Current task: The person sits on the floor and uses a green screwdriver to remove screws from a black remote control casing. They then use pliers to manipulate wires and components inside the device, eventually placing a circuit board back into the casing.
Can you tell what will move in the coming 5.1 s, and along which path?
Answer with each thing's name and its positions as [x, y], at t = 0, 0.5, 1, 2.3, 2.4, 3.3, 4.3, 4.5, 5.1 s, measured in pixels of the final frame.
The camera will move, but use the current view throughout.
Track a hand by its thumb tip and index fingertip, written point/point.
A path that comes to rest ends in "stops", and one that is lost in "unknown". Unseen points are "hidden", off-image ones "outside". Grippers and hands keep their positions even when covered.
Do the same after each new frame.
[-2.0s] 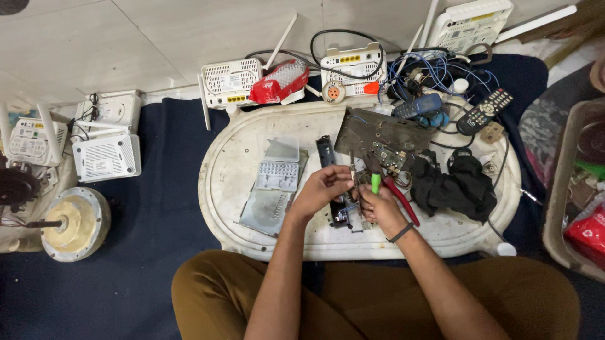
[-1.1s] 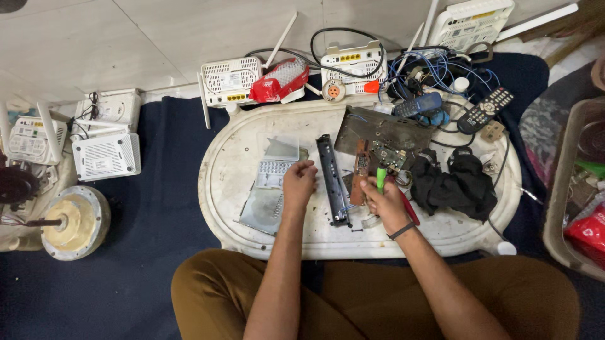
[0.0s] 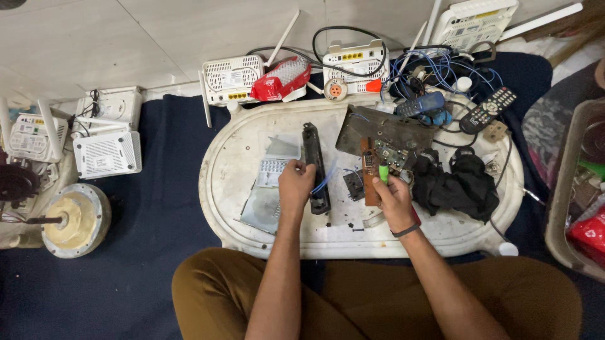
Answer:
long black plastic casing: [315, 168] [325, 166] [333, 168] [356, 193] [360, 195] [355, 204] [354, 200] stops
green screwdriver: [384, 175] [354, 195] [354, 198] [401, 168] [398, 168] [385, 178] [397, 172] [400, 170] [403, 169]
narrow green and brown circuit board: [369, 172] [334, 185] hidden [326, 172] stops
left hand: [310, 165]/[304, 170] [318, 166]/[313, 164] [327, 168]/[321, 164] [348, 197]/[354, 174] [356, 202]/[362, 176] [351, 206]/[362, 195] [350, 200]/[358, 193] stops
right hand: [376, 181]/[374, 185] [351, 201]/[356, 202] [348, 204]/[353, 199] [389, 168]/[386, 177] [386, 169]/[385, 178] [376, 173]/[380, 162] [384, 169]/[384, 163] stops

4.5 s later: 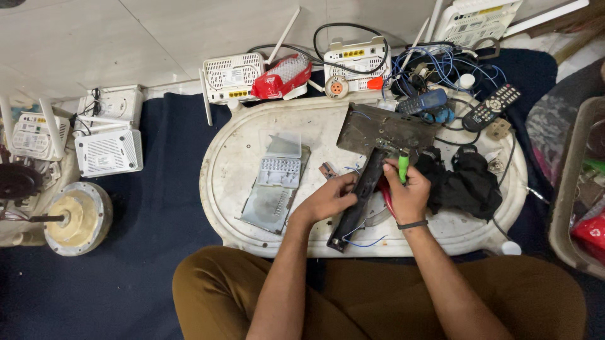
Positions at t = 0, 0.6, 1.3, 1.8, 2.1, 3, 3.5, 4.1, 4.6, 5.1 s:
long black plastic casing: [359, 199] [358, 197] [357, 191] [357, 189] [357, 189] [358, 192] [357, 190] [328, 170] [321, 165] [323, 165]
green screwdriver: [403, 168] [405, 167] [382, 180] [371, 180] [374, 179] [381, 172] [386, 167] [381, 181] [356, 200] [333, 228]
left hand: [354, 200]/[362, 193] [353, 199]/[362, 192] [353, 190]/[356, 183] [359, 192]/[358, 186] [360, 193]/[355, 190] [360, 197]/[358, 190] [355, 192]/[362, 179] [320, 164]/[326, 160] [315, 159]/[322, 151] [317, 160]/[323, 154]
right hand: [387, 167]/[387, 161] [388, 166]/[388, 161] [368, 179]/[371, 173] [368, 183]/[372, 174] [368, 182]/[373, 174] [367, 182]/[379, 170] [363, 178]/[373, 165] [365, 188]/[364, 187] [347, 215]/[353, 213] [336, 232]/[343, 225]

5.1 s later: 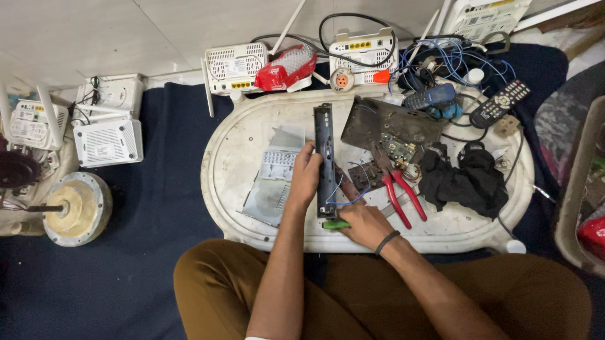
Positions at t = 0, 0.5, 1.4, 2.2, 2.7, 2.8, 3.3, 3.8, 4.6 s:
long black plastic casing: [325, 161] [329, 163] [349, 179] [353, 183] [356, 185] [356, 185] [359, 185] stops
green screwdriver: [335, 225] [343, 215] [392, 163] [389, 168] [384, 172] [384, 172] [386, 173] [382, 174] [377, 176]
left hand: [319, 157]/[325, 150] [323, 158]/[330, 149] [346, 173]/[355, 165] [353, 178]/[360, 169] [356, 180]/[362, 170] [356, 181]/[361, 168] [360, 184]/[365, 172] stops
right hand: [338, 229]/[345, 221] [344, 222]/[339, 212] [380, 168]/[375, 166] [373, 170]/[374, 164] [369, 176]/[370, 166] [369, 177]/[370, 167] [371, 173]/[374, 165] [374, 175]/[380, 172] [376, 178]/[373, 166]

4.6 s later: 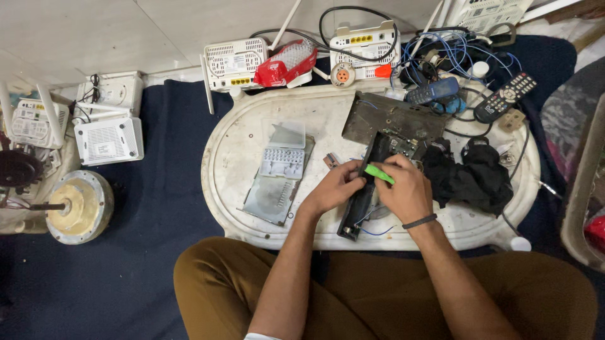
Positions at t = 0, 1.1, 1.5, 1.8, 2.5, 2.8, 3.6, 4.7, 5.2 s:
long black plastic casing: [364, 186] [345, 169] [325, 160] [320, 157] [337, 164] [349, 174] [359, 184] [363, 185] [365, 187]
green screwdriver: [379, 174] [395, 165] [392, 168] [363, 201] [393, 168] [399, 163] [381, 175] [379, 173] [385, 170]
left hand: [363, 184]/[370, 171] [339, 164]/[347, 153] [319, 153]/[320, 148] [314, 151]/[309, 144] [331, 159]/[335, 147] [345, 170]/[350, 158] [358, 182]/[364, 169] [363, 185]/[369, 170] [365, 187]/[372, 171]
right hand: [379, 176]/[375, 164] [382, 162]/[380, 157] [379, 166]/[379, 161] [356, 212]/[365, 204] [374, 176]/[374, 170] [380, 171]/[379, 165] [371, 177]/[375, 168] [371, 179]/[380, 173] [373, 178]/[380, 175]

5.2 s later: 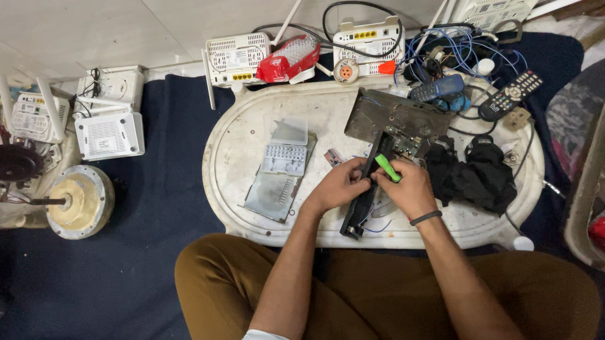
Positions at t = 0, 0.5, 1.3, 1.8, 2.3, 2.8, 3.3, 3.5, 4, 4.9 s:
long black plastic casing: [367, 184] [367, 186] [366, 179] [363, 180] [361, 182] [342, 172] [324, 166] [317, 162] [317, 158] [321, 156]
green screwdriver: [388, 168] [380, 172] [400, 159] [389, 163] [388, 158] [394, 151] [351, 179] [348, 187] [364, 175] [352, 192]
narrow green and brown circuit board: [334, 158] [334, 158] [334, 158] [334, 158] [334, 158] [334, 158] [345, 177] [344, 175] [342, 179] [324, 200]
left hand: [368, 185]/[374, 169] [367, 185]/[372, 171] [361, 179]/[367, 165] [360, 178]/[364, 164] [362, 174]/[364, 165] [342, 164]/[345, 159] [324, 158]/[331, 148] [317, 156]/[324, 144] [315, 150]/[321, 144] [320, 147]/[323, 137]
right hand: [375, 176]/[383, 173] [377, 177]/[384, 175] [382, 163]/[390, 153] [376, 166]/[381, 155] [382, 162]/[379, 159] [389, 163]/[389, 151] [357, 193]/[358, 177] [352, 199]/[354, 182] [360, 188]/[368, 169] [366, 196]/[352, 182]

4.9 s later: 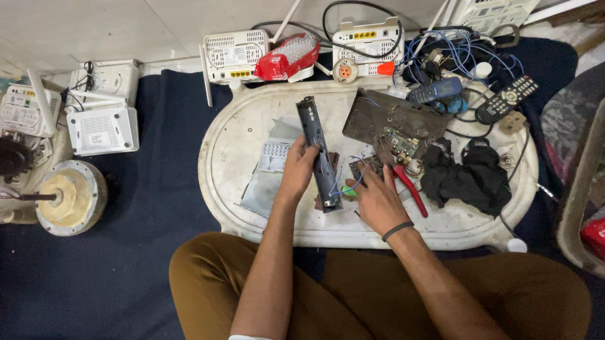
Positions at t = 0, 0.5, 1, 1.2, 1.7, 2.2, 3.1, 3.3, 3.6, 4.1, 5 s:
green screwdriver: [349, 191] [362, 185] [376, 179] [390, 167] [404, 161] [386, 170] [378, 172] [376, 167] [341, 207] [328, 220] [334, 219]
red-handled pliers: [396, 171] [381, 178] [374, 177] [383, 172] [399, 161] [381, 169] stops
small dark brown circuit board: [365, 169] [351, 179] [353, 181] [358, 179] stops
left hand: [317, 145]/[321, 135] [316, 146]/[320, 135] [317, 147]/[321, 136] [317, 146]/[321, 137] [317, 146]/[322, 136] [315, 146]/[320, 138] [320, 150]/[326, 142] [316, 148]/[325, 137] [310, 147]/[324, 134] [318, 150]/[333, 139] [314, 138]/[335, 140]
right hand: [363, 195]/[349, 181] [350, 202]/[341, 200] [372, 190]/[380, 165] [380, 178]/[395, 154] [394, 166]/[407, 151] [375, 173]/[385, 157] [369, 178]/[379, 161] [368, 181]/[380, 163] [342, 211]/[336, 197] [334, 224]/[336, 215] [331, 225]/[333, 199]

